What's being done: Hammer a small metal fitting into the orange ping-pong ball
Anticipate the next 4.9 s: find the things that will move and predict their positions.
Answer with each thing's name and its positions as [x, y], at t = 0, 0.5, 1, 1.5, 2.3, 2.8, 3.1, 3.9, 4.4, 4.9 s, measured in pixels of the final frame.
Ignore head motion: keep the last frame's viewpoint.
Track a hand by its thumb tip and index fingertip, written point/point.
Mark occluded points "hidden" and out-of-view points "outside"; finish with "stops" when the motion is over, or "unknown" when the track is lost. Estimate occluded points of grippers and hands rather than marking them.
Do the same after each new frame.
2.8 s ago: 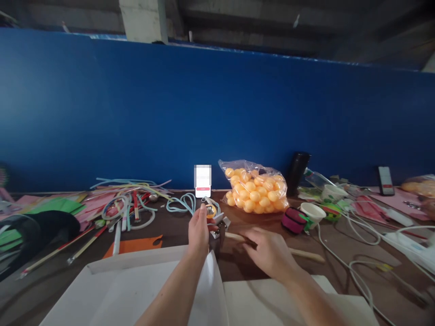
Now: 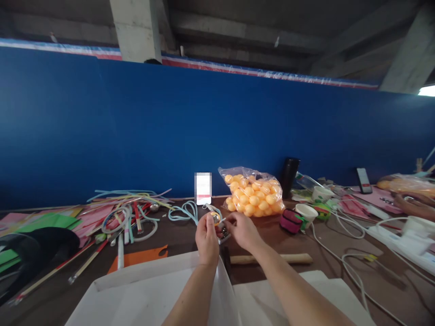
orange ping-pong ball with metal fitting: [215, 219] [218, 220] [223, 222] [221, 221] [225, 222] [227, 222] [223, 220] stops
left hand: [210, 215]/[215, 215] [214, 215]/[217, 213] [219, 216]/[222, 215] [216, 215]/[222, 215] [222, 216]/[225, 217] [224, 217]/[227, 218] [219, 215]/[223, 215] stops
right hand: [226, 222]/[226, 223] [228, 227]/[227, 231] [229, 226]/[228, 231] [226, 224]/[226, 231] [227, 225]/[229, 232] [227, 225]/[230, 231] [230, 221]/[232, 227] [236, 219]/[234, 217] stops

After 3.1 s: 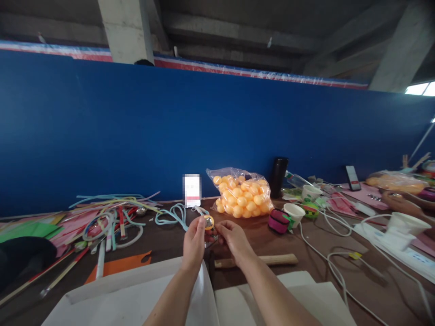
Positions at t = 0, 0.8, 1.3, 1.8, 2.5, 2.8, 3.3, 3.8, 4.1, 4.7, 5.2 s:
right hand: [215, 224]/[218, 230] [220, 222]/[219, 219] [221, 218]/[221, 219] [220, 220]/[222, 219] [218, 220]/[219, 220] [219, 220]/[219, 220] [216, 223]/[216, 222] [217, 221]/[217, 222] [217, 222]/[217, 222] stops

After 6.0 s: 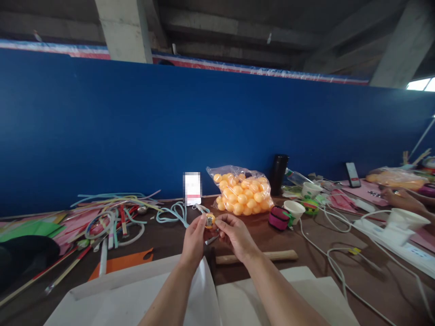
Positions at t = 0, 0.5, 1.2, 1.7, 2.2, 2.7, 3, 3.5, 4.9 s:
wooden-handled hammer: [253, 258] [253, 258] [253, 258] [253, 258] [256, 261] [258, 239] stops
right hand: [216, 220]/[217, 223] [215, 220]/[217, 223] [215, 221]/[219, 223] [220, 215]/[221, 221] [245, 265]/[237, 260] [245, 240]/[238, 237] [238, 234]/[234, 233] [238, 231]/[232, 228] [237, 232]/[233, 227]

